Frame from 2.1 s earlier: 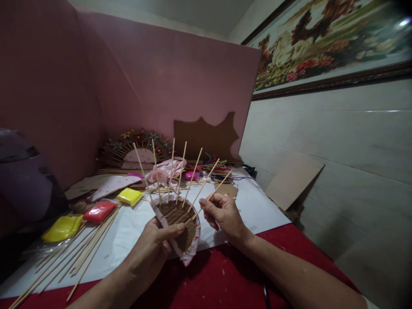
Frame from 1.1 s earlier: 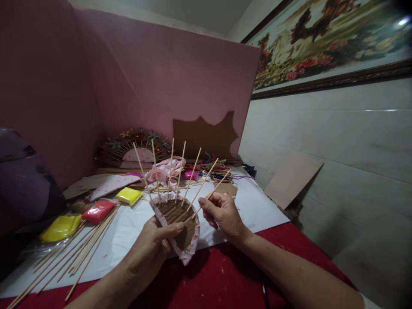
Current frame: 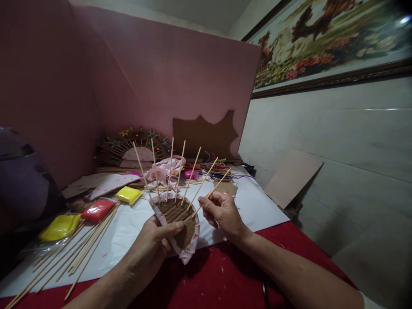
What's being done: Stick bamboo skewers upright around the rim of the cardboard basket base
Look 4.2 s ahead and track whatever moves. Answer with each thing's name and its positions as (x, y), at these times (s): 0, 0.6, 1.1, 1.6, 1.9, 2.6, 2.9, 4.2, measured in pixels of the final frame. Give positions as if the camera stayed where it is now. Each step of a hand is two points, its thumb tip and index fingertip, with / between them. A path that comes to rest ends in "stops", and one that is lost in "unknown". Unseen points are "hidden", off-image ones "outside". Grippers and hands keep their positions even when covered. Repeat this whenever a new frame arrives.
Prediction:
semicircular cardboard base with pink trim and skewers: (178, 223) (178, 222) (168, 215) (163, 209) (160, 207) (162, 206) (161, 206) (165, 207)
floral hot glue gun: hidden hidden hidden (222, 206) (226, 199) (212, 206) stops
bamboo skewer: (211, 193) (212, 191) (198, 179) (190, 174) (187, 172) (186, 169) (188, 169) (192, 172)
left hand: (188, 222)/(189, 208) (189, 221)/(190, 207) (180, 212)/(181, 200) (174, 208)/(171, 198) (171, 205)/(167, 196) (171, 203)/(170, 198) (172, 204)/(173, 205) (174, 206)/(178, 200)
right hand: (200, 197)/(206, 207) (204, 194)/(203, 208) (205, 196)/(205, 203) (221, 216)/(228, 202) (231, 207)/(227, 187) (207, 222)/(211, 232) (204, 221)/(208, 232) (205, 218)/(223, 234)

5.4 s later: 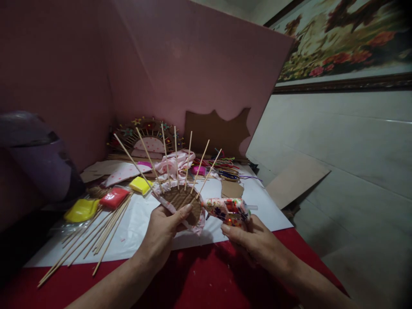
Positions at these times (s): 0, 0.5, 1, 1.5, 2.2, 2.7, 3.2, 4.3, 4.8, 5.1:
floral hot glue gun: (230, 210) (230, 212) (233, 213) (234, 213) (234, 214) (235, 210) (228, 216) (227, 220) stops
right hand: (224, 224)/(238, 237) (224, 226)/(238, 241) (227, 227)/(245, 247) (228, 228)/(244, 248) (228, 228)/(246, 249) (227, 223)/(242, 238) (222, 231)/(230, 244) (223, 235)/(226, 248) (221, 236)/(232, 250) (222, 240)/(223, 249)

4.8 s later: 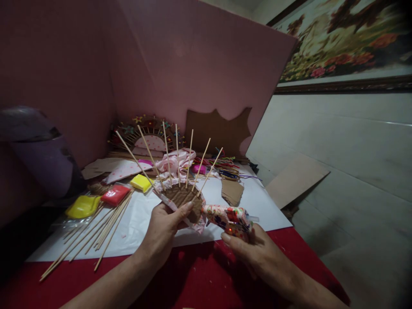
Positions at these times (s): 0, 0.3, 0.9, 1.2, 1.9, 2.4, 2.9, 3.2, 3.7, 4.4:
floral hot glue gun: (229, 218) (229, 221) (230, 222) (234, 220) (236, 220) (237, 220) (237, 219) (237, 225) stops
right hand: (223, 233)/(233, 247) (224, 237)/(224, 246) (224, 239)/(219, 242) (227, 236)/(224, 240) (229, 234)/(229, 237) (229, 235)/(230, 238) (230, 235)/(228, 240) (230, 241)/(224, 239) (231, 242)/(224, 228) (230, 240)/(224, 236)

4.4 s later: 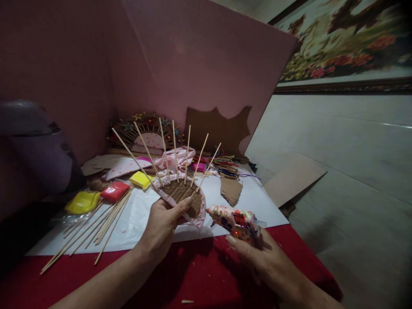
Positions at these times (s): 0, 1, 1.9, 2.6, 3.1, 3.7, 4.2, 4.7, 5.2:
semicircular cardboard base with pink trim and skewers: (183, 198) (183, 199) (184, 199) (185, 200) (184, 199) (179, 196) (185, 198) (172, 193) (139, 165)
floral hot glue gun: (236, 220) (229, 222) (233, 220) (232, 219) (237, 220) (248, 182) (228, 199) stops
bamboo skewer: (209, 167) (210, 168) (212, 169) (213, 170) (210, 169) (203, 167) (209, 166) (204, 145) (168, 106)
left hand: (192, 198)/(192, 191) (192, 196)/(194, 193) (193, 197)/(196, 193) (193, 199)/(197, 195) (191, 196)/(193, 197) (186, 191)/(180, 196) (189, 193)/(187, 196) (175, 185)/(169, 191) (143, 160)/(142, 169)
right hand: (228, 235)/(222, 232) (224, 238)/(217, 229) (225, 234)/(221, 234) (225, 233)/(239, 252) (229, 234)/(226, 236) (247, 198)/(244, 191) (222, 197)/(221, 193) unknown

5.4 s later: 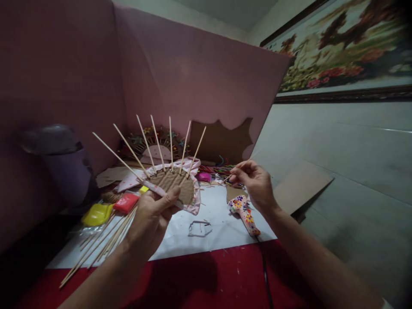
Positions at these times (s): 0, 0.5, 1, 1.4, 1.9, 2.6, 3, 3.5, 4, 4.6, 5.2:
semicircular cardboard base with pink trim and skewers: (174, 188) (200, 209) (201, 211) stops
bamboo skewer: (196, 153) (222, 180) (224, 182) (225, 182) (225, 181) (227, 183) (228, 185) (228, 185) stops
bamboo skewer: (236, 173) (241, 193) (237, 197) stops
left hand: (182, 188)/(176, 192) (209, 209)/(205, 206) (209, 210)/(208, 204) (209, 212)/(209, 211) (208, 210)/(210, 204) (211, 211)/(212, 210) (214, 213)/(213, 209) (212, 212)/(210, 204) (214, 213)/(213, 207) stops
right hand: (236, 168)/(238, 169) (238, 193)/(242, 193) (233, 196)/(236, 195) (232, 196)/(236, 195) (232, 196)/(237, 195) (231, 196)/(236, 196) stops

